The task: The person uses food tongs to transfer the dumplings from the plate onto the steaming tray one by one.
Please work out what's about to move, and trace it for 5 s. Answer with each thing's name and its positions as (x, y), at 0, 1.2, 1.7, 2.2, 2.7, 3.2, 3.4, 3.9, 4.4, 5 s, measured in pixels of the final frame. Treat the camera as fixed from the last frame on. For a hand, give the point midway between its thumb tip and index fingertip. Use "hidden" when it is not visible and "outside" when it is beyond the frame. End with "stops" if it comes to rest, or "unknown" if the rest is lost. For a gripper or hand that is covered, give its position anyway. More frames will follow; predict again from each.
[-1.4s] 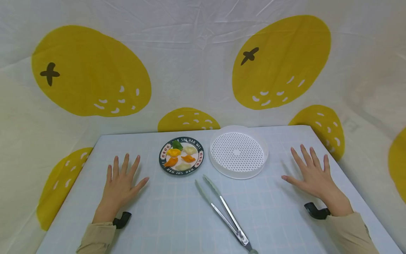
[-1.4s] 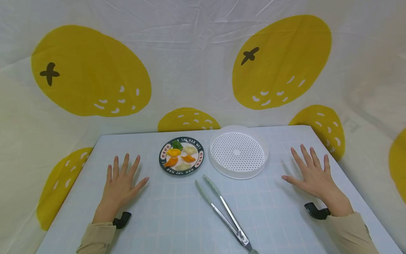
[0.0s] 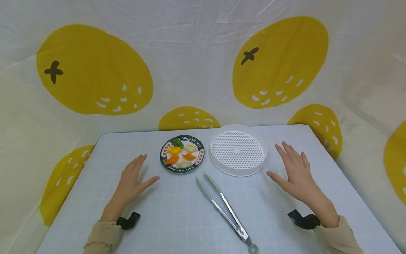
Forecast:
metal tongs with green tips: (225, 210) (225, 210) (222, 203) (226, 198) (222, 181) (215, 169) stops
left hand: (150, 168) (162, 161) stops
right hand: (273, 161) (216, 207) (221, 203) (223, 197) (215, 184) (206, 170) stops

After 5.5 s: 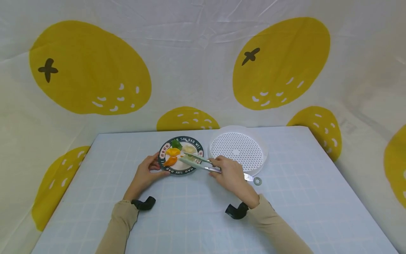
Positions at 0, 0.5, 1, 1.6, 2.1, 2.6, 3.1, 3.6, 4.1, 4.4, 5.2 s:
metal tongs with green tips: (218, 167) (237, 158) (254, 153) (259, 153) (259, 153) (259, 151) (247, 149) (231, 152) (217, 161) (215, 165) (215, 168)
white dumpling: (189, 159) (211, 145) (229, 138) (235, 140) stops
right hand: (208, 168) (228, 157) (245, 149) (253, 150) (253, 149) (252, 147) (239, 146) (222, 150) (208, 162) (206, 165) (206, 167)

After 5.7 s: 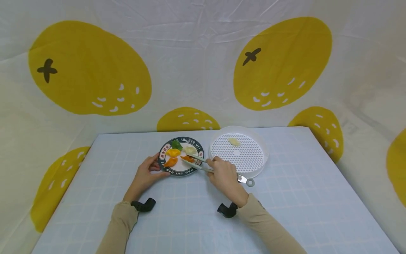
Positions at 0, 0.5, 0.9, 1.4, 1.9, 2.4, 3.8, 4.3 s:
metal tongs with green tips: (215, 169) (219, 167) (230, 161) (245, 155) (253, 155) (255, 157) (256, 156) (241, 151)
orange dumpling: (188, 159) (193, 155) (201, 147) (216, 140) (225, 142) (226, 146) (226, 149) (226, 149)
right hand: (206, 168) (211, 166) (221, 159) (236, 152) (245, 153) (247, 156) (246, 154) (231, 150)

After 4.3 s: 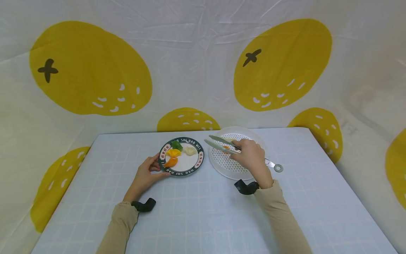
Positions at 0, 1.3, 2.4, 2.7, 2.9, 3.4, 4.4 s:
metal tongs with green tips: (241, 152) (201, 161) (198, 153) (198, 153) (200, 155) (201, 156) (236, 150)
orange dumpling: (171, 162) (171, 162) (171, 161) (171, 161) (172, 162) (172, 162) (202, 145)
right hand: (231, 150) (192, 162) (191, 156) (192, 157) (192, 159) (192, 160) (226, 150)

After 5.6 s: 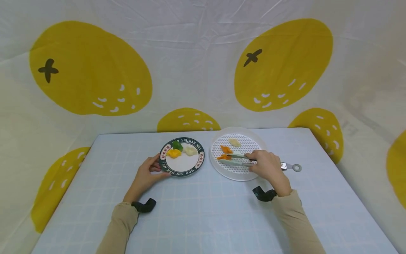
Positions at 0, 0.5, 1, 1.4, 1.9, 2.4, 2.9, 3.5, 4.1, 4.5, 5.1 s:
metal tongs with green tips: (257, 161) (258, 162) (260, 160) (253, 155) (235, 148) (220, 148) (217, 151) (217, 152) (223, 149) (239, 146) (270, 148)
white dumpling: (190, 150) (190, 150) (190, 150) (190, 150) (190, 150) (190, 150) (190, 150) (190, 150) (195, 144) (210, 138) (239, 137)
right hand: (248, 163) (249, 163) (250, 161) (242, 155) (224, 149) (211, 151) (207, 154) (207, 155) (214, 150) (229, 145) (261, 146)

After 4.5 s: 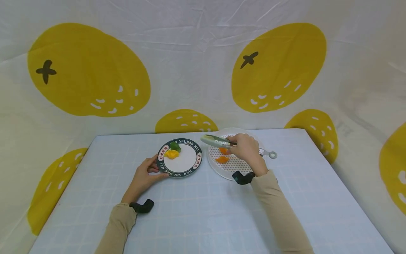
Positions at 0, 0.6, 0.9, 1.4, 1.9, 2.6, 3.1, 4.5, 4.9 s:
metal tongs with green tips: (237, 146) (267, 148) (276, 153) (277, 157) (277, 158) (278, 158) (276, 155) (217, 148) (203, 152)
white dumpling: (208, 138) (236, 138) (245, 142) (246, 149) stops
right hand: (227, 146) (258, 147) (267, 151) (267, 156) (268, 157) (269, 158) (265, 154) (207, 148) (193, 153)

